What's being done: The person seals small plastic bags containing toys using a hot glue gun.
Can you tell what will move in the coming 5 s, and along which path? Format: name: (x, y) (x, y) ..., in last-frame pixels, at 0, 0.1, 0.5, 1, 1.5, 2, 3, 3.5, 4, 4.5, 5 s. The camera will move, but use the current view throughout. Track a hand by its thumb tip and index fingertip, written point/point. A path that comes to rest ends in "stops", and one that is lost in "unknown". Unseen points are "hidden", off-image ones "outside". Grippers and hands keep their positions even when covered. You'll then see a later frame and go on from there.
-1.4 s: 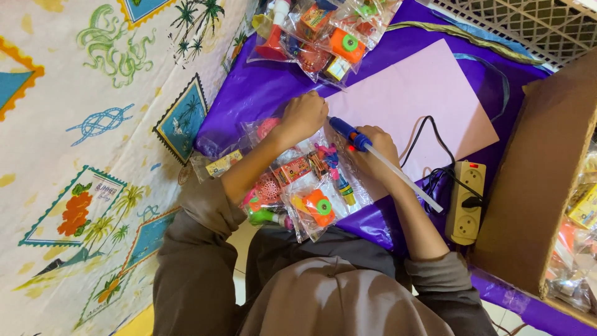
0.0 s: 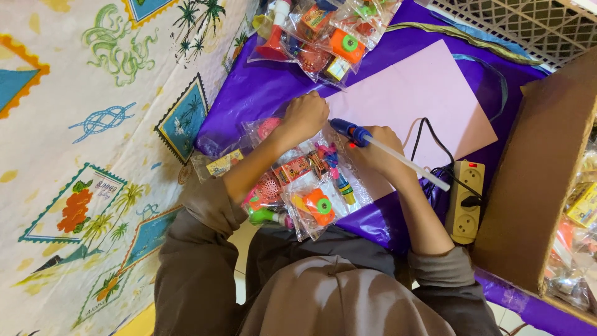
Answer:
blue hot glue gun: (352, 133) (351, 130) (355, 117) (393, 138) (399, 144) (396, 146) (358, 141) (355, 140) (355, 139) (355, 134) (376, 132)
left hand: (324, 108)/(318, 112) (325, 108)/(317, 113) (327, 112)/(319, 116) (335, 129)/(325, 124) (332, 138)/(322, 119) (332, 140)/(323, 125) (330, 117)/(325, 121) (330, 117)/(325, 122) (329, 118)/(324, 122) (330, 118)/(324, 124) (334, 127)/(326, 128)
right hand: (349, 148)/(359, 152) (351, 143)/(360, 149) (350, 137)/(364, 135) (384, 155)/(391, 160) (388, 158)/(388, 162) (386, 161)/(395, 164) (347, 155)/(361, 156) (347, 151)/(357, 152) (347, 154)/(360, 155) (349, 150)/(363, 150) (367, 148)/(381, 152)

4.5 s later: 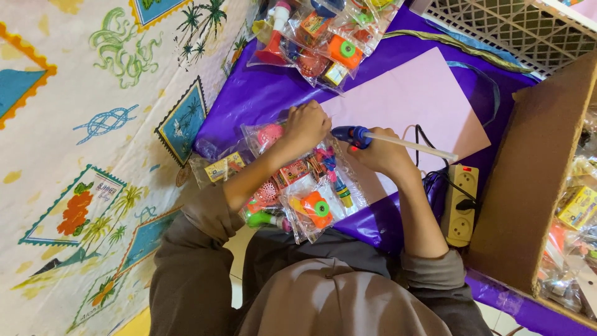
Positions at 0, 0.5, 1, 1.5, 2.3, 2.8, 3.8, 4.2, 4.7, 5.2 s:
blue hot glue gun: (354, 136) (374, 135) (390, 142) (395, 143) (386, 146) (387, 148) (357, 147) (359, 147) (355, 152) (371, 154)
left hand: (329, 121)/(323, 126) (333, 129)/(325, 130) (332, 146)/(323, 130) (334, 146)/(327, 134) (332, 144)/(324, 135) (329, 131)/(325, 132) (329, 119)/(326, 122) (329, 120)/(326, 123) (329, 123)/(326, 125) (331, 133)/(327, 139)
right hand: (348, 151)/(361, 152) (366, 150)/(379, 154) (385, 155)/(388, 163) (387, 156)/(388, 165) (380, 161)/(386, 164) (377, 160)/(387, 163) (348, 160)/(358, 160) (350, 159)/(360, 162) (349, 165)/(360, 165) (363, 167)/(373, 169)

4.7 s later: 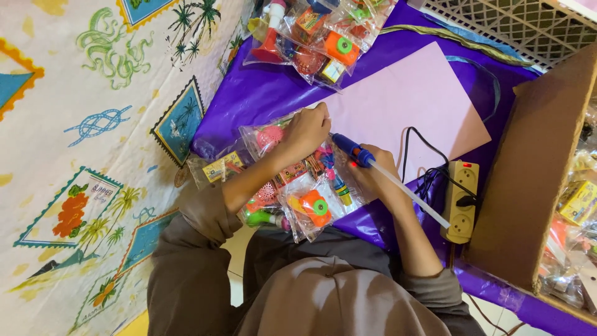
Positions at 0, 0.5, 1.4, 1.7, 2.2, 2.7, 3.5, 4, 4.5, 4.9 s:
blue hot glue gun: (354, 150) (369, 151) (378, 152) (378, 153) (361, 158) (357, 154) (357, 153) (358, 144) (372, 137) (391, 143)
left hand: (327, 122)/(324, 124) (328, 132)/(325, 138) (324, 145)/(324, 135) (326, 143)/(326, 137) (323, 133)/(320, 138) (323, 134)/(320, 137) (324, 134)/(321, 137) (326, 135)/(323, 136) (326, 137)/(325, 137) (331, 148)/(327, 144)
right hand: (348, 164)/(358, 163) (362, 166)/(372, 167) (367, 163)/(380, 165) (368, 164)/(379, 166) (351, 169)/(362, 170) (350, 168)/(359, 165) (349, 168)/(360, 170) (351, 159)/(366, 162) (366, 154)/(373, 162) (378, 152)/(382, 159)

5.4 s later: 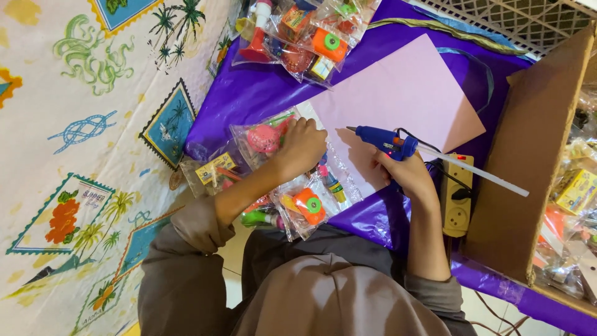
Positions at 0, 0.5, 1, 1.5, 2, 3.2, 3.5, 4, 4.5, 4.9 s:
blue hot glue gun: (387, 142) (376, 152) (360, 156) (356, 156) (356, 156) (355, 139) (378, 142) (395, 131) (397, 134) (394, 145)
right hand: (369, 152)/(377, 168) (364, 166)/(369, 176) (352, 172)/(360, 172) (349, 168)/(358, 169) (349, 169)/(357, 169) (355, 155)/(369, 151) (369, 156)/(380, 153) (376, 138)/(378, 151) (379, 138)/(379, 150) (374, 155)/(383, 151)

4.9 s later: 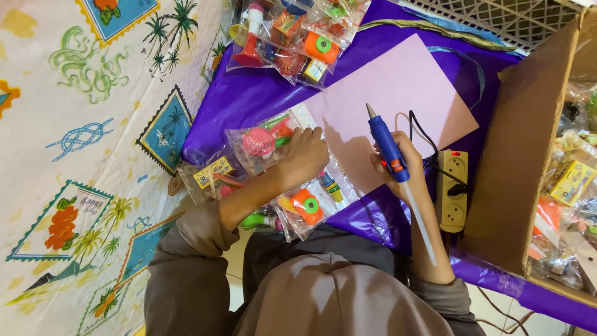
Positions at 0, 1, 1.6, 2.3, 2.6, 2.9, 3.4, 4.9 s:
blue hot glue gun: (388, 147) (415, 145) (367, 160) (350, 162) (348, 161) (352, 160) (373, 157) (393, 170)
left hand: (325, 150)/(321, 149) (331, 154)/(326, 142) (311, 145)/(310, 137) (313, 139)/(313, 139) (314, 139)/(313, 140) (317, 146)/(314, 146) (316, 149)/(314, 150) (318, 146)/(315, 143)
right hand: (369, 157)/(378, 153) (385, 165)/(404, 134) (366, 173)/(365, 170) (347, 175)/(351, 164) (348, 178)/(350, 164) (348, 176)/(354, 167) (369, 172)/(376, 159) (332, 163)/(328, 149)

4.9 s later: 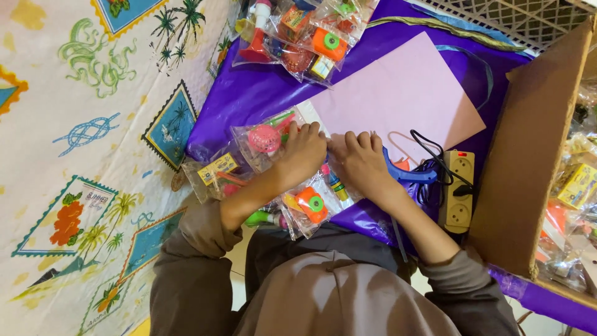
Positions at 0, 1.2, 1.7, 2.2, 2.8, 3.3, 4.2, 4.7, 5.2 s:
left hand: (323, 142)/(320, 139) (306, 122)/(307, 120) (308, 114)/(310, 115) (314, 123)/(308, 118) (322, 113)/(313, 114) (317, 121)/(314, 115) (322, 127)/(312, 119) (324, 138)/(317, 127) (366, 210)/(354, 191)

